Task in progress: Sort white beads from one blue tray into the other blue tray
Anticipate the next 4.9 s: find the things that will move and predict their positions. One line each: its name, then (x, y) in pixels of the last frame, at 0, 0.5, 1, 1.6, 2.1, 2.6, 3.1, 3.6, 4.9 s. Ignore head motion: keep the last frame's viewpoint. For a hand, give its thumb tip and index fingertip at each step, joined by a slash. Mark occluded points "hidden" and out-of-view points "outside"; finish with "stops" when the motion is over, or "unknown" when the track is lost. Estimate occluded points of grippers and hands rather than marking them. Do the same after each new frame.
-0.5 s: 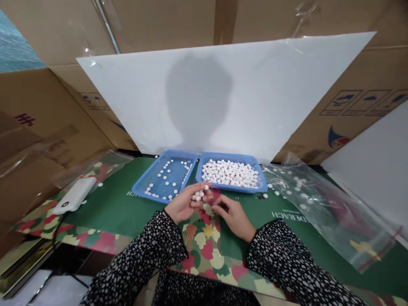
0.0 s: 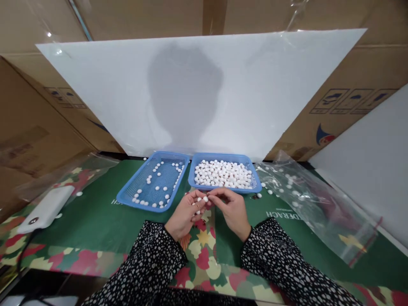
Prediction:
handful of white beads: (197, 205) (192, 201) (192, 199) (183, 204) (189, 205) (196, 206) (191, 200) stops
white bead: hidden hidden hidden (195, 192) (200, 195) (206, 200) (207, 202) (207, 203) hidden
left hand: (208, 199)/(205, 200) (206, 198)/(200, 200) (205, 197)/(201, 199) (196, 189)/(197, 189) (201, 194)/(201, 195) (207, 199)/(206, 201) (209, 201)/(208, 203) (209, 202)/(206, 204) (200, 193)/(202, 188)
right hand: (210, 195)/(210, 196) (210, 200)/(205, 198) (206, 203)/(204, 195) (203, 222)/(204, 221) (210, 215)/(208, 221) (211, 203)/(211, 204) (210, 205)/(211, 206) (209, 204)/(208, 200) (208, 217)/(206, 220)

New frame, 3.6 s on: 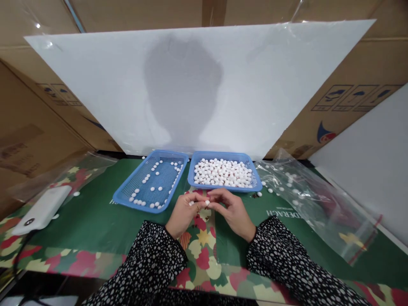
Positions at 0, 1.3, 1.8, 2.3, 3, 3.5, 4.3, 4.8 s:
left hand: (209, 201)/(206, 203) (199, 193)/(202, 187) (199, 194)/(201, 191) (204, 197)/(203, 199) (204, 198)/(200, 203) (192, 187)/(194, 193) (198, 192)/(199, 192) (202, 196)/(201, 200)
right hand: (209, 204)/(208, 199) (208, 216)/(206, 219) (208, 206)/(207, 209) (207, 201)/(207, 202) (204, 202)/(199, 197) (209, 182)/(204, 182) (206, 203)/(205, 204) (206, 200)/(206, 203)

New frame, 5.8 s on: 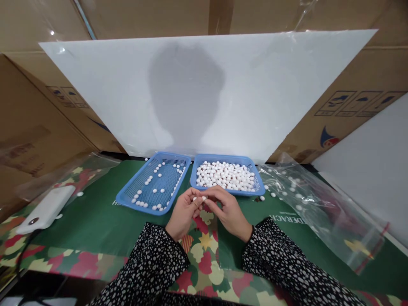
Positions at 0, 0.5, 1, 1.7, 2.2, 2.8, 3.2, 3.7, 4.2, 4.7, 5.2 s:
white bead: hidden (194, 190) (198, 193) (204, 200) hidden hidden hidden hidden hidden hidden hidden
white bead: hidden hidden hidden hidden hidden (194, 193) (203, 200) (201, 201) (201, 201) (201, 205) hidden
left hand: (203, 194)/(200, 197) (198, 190)/(198, 186) (200, 193)/(199, 192) (206, 199)/(206, 201) (187, 185)/(190, 198) (195, 190)/(195, 192) (206, 199)/(200, 201) (204, 201)/(198, 203) (204, 201)/(198, 202) (206, 202)/(198, 198) (196, 193)/(193, 197)
right hand: (206, 201)/(201, 196) (196, 217)/(200, 217) (207, 203)/(207, 204) (207, 200)/(209, 203) (211, 179)/(205, 171) (207, 199)/(204, 201) (209, 197)/(206, 197) (204, 203)/(200, 200) (204, 202)/(200, 201) (201, 207)/(201, 206) (199, 223)/(200, 226)

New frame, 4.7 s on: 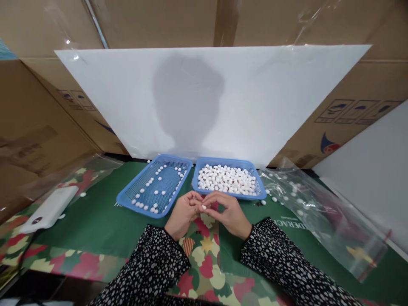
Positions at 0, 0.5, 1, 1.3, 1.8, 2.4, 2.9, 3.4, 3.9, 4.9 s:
white bead: hidden hidden (200, 197) (207, 201) (205, 203) hidden hidden hidden hidden hidden
white bead: hidden hidden hidden hidden hidden (196, 193) (201, 192) (207, 194) (214, 196) (216, 204)
left hand: (208, 205)/(201, 200) (198, 195)/(196, 199) (202, 196)/(202, 195) (210, 202)/(206, 202) (209, 202)/(203, 205) (199, 192)/(197, 194) (204, 191)/(203, 191) (208, 183)/(207, 181) (215, 195)/(215, 192) (219, 203)/(217, 205)
right hand: (204, 210)/(204, 208) (201, 226)/(202, 229) (213, 202)/(211, 204) (213, 198)/(211, 200) (213, 206)/(205, 200) (206, 216)/(203, 207) (201, 230)/(204, 232) (221, 200)/(220, 203) (224, 198)/(223, 197) (219, 204)/(216, 199)

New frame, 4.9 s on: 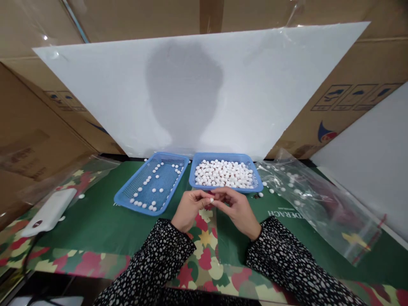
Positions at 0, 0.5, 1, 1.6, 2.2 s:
left hand: (214, 199)/(212, 201) (200, 204)/(199, 178) (156, 189)/(157, 184) (174, 171)/(177, 173) (174, 173)/(179, 172)
right hand: (214, 200)/(212, 195) (221, 170)/(217, 167) (218, 185)/(216, 186) (240, 204)/(236, 204) (262, 215)/(256, 214)

